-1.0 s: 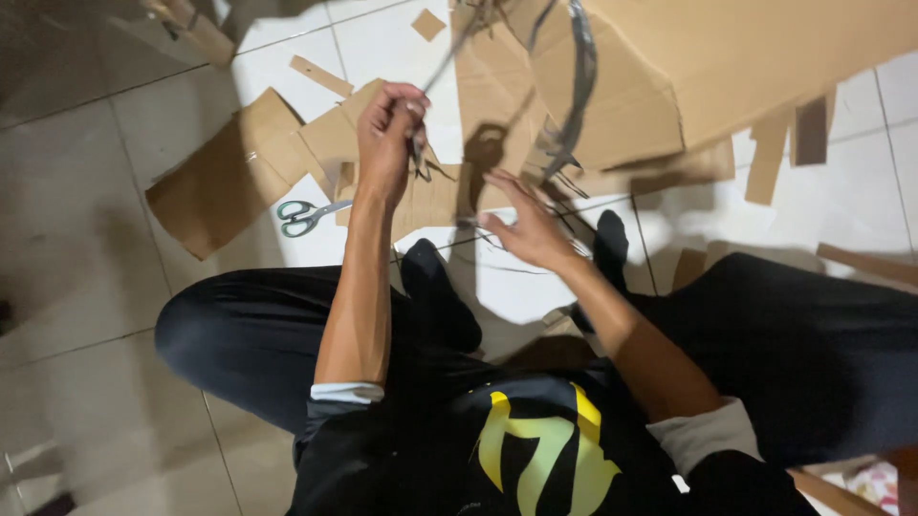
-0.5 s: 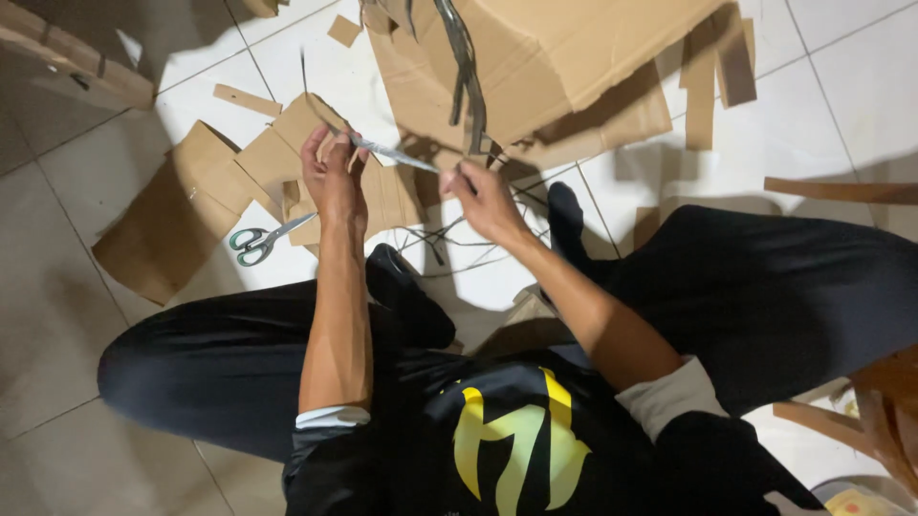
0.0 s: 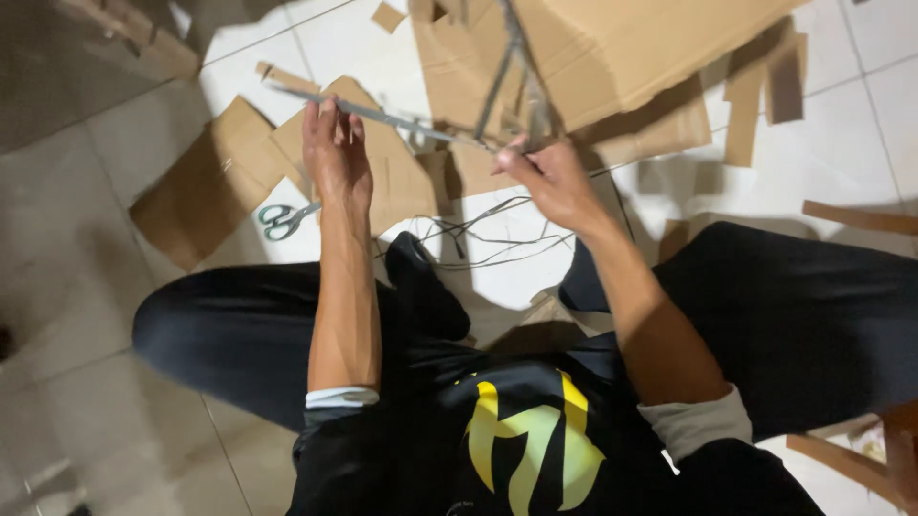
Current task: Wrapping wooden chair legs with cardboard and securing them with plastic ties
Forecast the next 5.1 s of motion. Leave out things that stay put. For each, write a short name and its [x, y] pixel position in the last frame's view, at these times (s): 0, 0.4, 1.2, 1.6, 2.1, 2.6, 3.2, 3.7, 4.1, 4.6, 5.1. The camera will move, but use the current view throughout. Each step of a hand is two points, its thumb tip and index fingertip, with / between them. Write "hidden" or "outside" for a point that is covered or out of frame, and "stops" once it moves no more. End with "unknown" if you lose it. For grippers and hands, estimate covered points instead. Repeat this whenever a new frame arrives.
grey plastic tie strip: [394, 122] [445, 145] [386, 178] [369, 37] outside outside outside outside outside outside outside
left hand: [332, 105]/[319, 99] [382, 154]/[345, 149] [388, 205]/[389, 186] outside outside outside outside outside outside outside outside
right hand: [497, 156]/[489, 174] [480, 180]/[472, 181] [361, 178]/[362, 138] [485, 57]/[480, 92] outside outside outside outside outside outside outside

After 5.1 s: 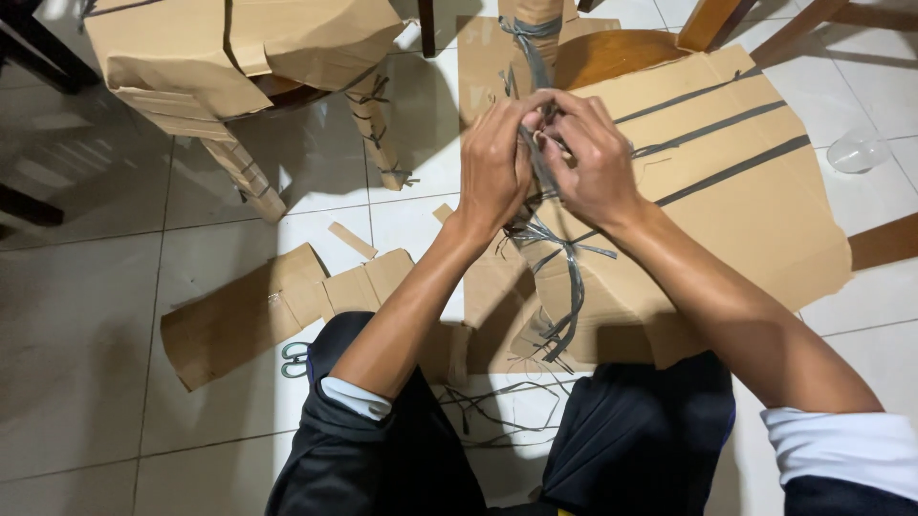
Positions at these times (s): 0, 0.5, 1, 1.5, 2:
grey plastic tie strip: [538, 155] [582, 175] [600, 84] [595, 90] [565, 145]
left hand: [528, 124]/[545, 96] [585, 155]/[605, 124] [522, 112]/[545, 109] [545, 102]/[545, 106] [485, 98]/[500, 98]
right hand: [547, 132]/[543, 128] [550, 128]/[543, 110] [571, 90]/[561, 91] [574, 97]/[569, 104] [533, 136]/[537, 106]

